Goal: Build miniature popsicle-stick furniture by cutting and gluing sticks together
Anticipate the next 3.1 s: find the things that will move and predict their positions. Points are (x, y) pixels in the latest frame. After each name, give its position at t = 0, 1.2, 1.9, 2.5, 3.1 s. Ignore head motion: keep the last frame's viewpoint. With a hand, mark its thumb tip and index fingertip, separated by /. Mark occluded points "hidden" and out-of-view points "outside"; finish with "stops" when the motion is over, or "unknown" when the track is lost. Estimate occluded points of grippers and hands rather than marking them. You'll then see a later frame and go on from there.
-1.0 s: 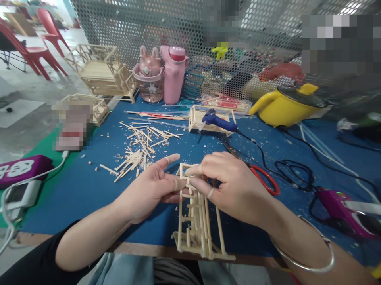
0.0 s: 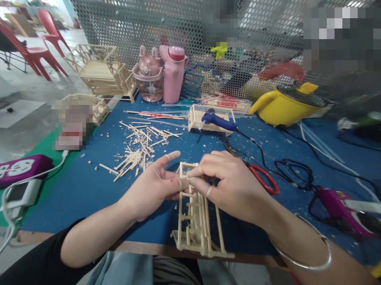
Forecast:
blue hot glue gun: (218, 120) (218, 120) (218, 110) (232, 112) (248, 163)
left hand: (194, 180)/(179, 154) (181, 175)/(177, 156) (180, 168)/(179, 156) (180, 169)/(183, 161) (183, 174)/(179, 159)
right hand: (192, 177)/(188, 183) (220, 126)/(218, 118) (217, 116)/(215, 109) (227, 122)/(223, 113) (258, 178)/(265, 198)

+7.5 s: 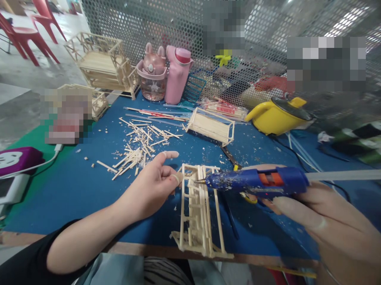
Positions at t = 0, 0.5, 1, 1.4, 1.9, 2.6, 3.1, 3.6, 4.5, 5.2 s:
miniature stick bench with lattice back: (198, 211) (199, 211) (200, 211) (199, 211) (199, 211) (199, 210) (199, 210) (201, 211) (201, 173) (199, 180)
blue hot glue gun: hidden hidden (254, 185) (275, 182) (263, 159) (252, 137) (214, 122) (220, 125) stops
left hand: (185, 175)/(180, 157) (185, 176)/(181, 157) (186, 175)/(181, 157) (186, 176)/(181, 157) (185, 177)/(180, 158) (174, 162)/(174, 153) (177, 157)/(172, 155) (192, 258)/(184, 221) (166, 153)/(185, 155) (171, 174)/(186, 152)

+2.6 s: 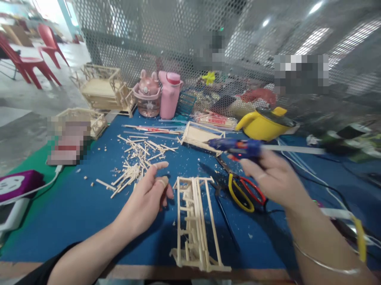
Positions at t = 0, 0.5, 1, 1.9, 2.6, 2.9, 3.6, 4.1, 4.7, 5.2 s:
miniature stick bench with lattice back: (195, 222) (195, 222) (195, 222) (193, 181) (191, 185) (185, 181) stops
blue hot glue gun: (237, 147) (205, 134) (211, 136) stops
short wooden stick piece: hidden hidden hidden hidden hidden hidden (210, 168) (219, 174) (204, 178) (207, 182)
left hand: (168, 176)/(169, 166) (171, 170)/(167, 169) (190, 273)/(182, 235) (161, 167)/(179, 168) (167, 187)/(179, 165) (160, 185)/(172, 162) (153, 142)/(151, 124) (168, 168)/(170, 153) (183, 169)/(195, 155) (179, 167)/(190, 155)
right hand: (236, 155)/(232, 155) (209, 138)/(209, 128) (211, 191)/(197, 177) (223, 224)/(218, 207) (237, 220)/(226, 205) (228, 192)/(224, 187) (216, 178)/(208, 169) (219, 184)/(220, 174) (208, 187)/(201, 180) (209, 189)/(201, 181)

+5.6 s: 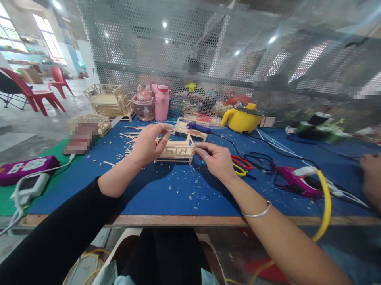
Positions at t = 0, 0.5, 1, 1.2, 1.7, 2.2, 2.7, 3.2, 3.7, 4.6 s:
scissors with red and yellow handles: (238, 164) (238, 164) (238, 164) (226, 157) (241, 159) (219, 197) (205, 197) stops
short wooden stick piece: (193, 148) (187, 155) (181, 182) (184, 180) (183, 182) (182, 181) (184, 186) (182, 188) stops
left hand: (167, 135)/(172, 129) (181, 153)/(186, 143) (182, 183)/(186, 178) (183, 184)/(186, 179) (188, 184)/(187, 188) (184, 181)/(186, 192) (181, 187)/(190, 187) (181, 189)/(189, 197) (181, 191)/(186, 200) (175, 195)/(184, 194)
right hand: (197, 149)/(193, 146) (194, 153)/(196, 160) (203, 171)/(197, 169) (227, 157)/(225, 152) (236, 168)/(232, 154) (203, 205)/(205, 187) (193, 212)/(195, 186) (192, 215)/(190, 184) (192, 212)/(191, 187) (191, 211)/(193, 185)

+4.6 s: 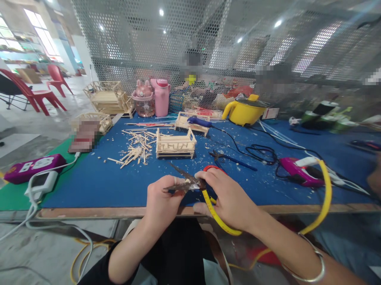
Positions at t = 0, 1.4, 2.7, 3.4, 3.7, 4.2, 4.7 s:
scissors with red and yellow handles: (206, 189) (203, 191) (240, 160) (218, 140) (227, 136) (225, 137) (220, 139)
short wooden stick piece: (186, 184) (185, 184) (192, 164) (204, 144) (201, 139) (197, 139) (197, 145)
left hand: (178, 188)/(186, 187) (179, 186)/(185, 192) (189, 167)/(196, 162) (195, 150)/(206, 136) (190, 149)/(191, 134) (187, 131)/(191, 139) (198, 142)/(193, 159)
right hand: (194, 203)/(195, 178) (191, 206)/(191, 182) (221, 165)/(221, 154) (199, 142)/(198, 131) (208, 138)/(210, 125) (206, 140)/(211, 128) (195, 146)/(203, 130)

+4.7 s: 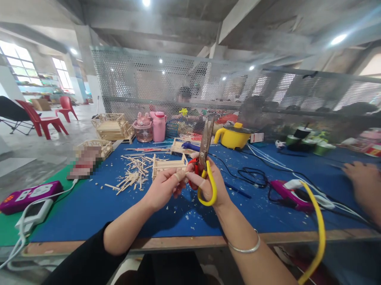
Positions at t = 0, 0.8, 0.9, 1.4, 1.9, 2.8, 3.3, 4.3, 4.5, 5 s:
miniature stick bench with lattice back: (168, 165) (168, 165) (168, 165) (168, 165) (168, 165) (168, 165) (168, 165) (179, 172) (180, 168) (172, 177)
scissors with red and yellow handles: (204, 166) (194, 190) (192, 189) (193, 192) (194, 193) (228, 186) (220, 183) stops
short wooden stick piece: (187, 172) (182, 170) (183, 169) (185, 173) (185, 174) (174, 166) (183, 166) (186, 169) (186, 170) hidden
left hand: (187, 169)/(184, 185) (183, 168)/(181, 174) (182, 169)/(181, 175) (185, 175)/(182, 184) (184, 176)/(179, 184) (175, 160)/(174, 172) (184, 167)/(182, 182) (177, 174)/(189, 157) (183, 173)/(192, 155) (186, 171)/(196, 157)
right hand: (185, 173)/(192, 158) (185, 196)/(181, 182) (183, 195)/(179, 181) (188, 201)/(181, 188) (187, 192)/(184, 198) (211, 172)/(209, 167) (183, 167)/(183, 168) (186, 173)/(184, 172) (186, 173)/(185, 172) (186, 172)/(187, 173)

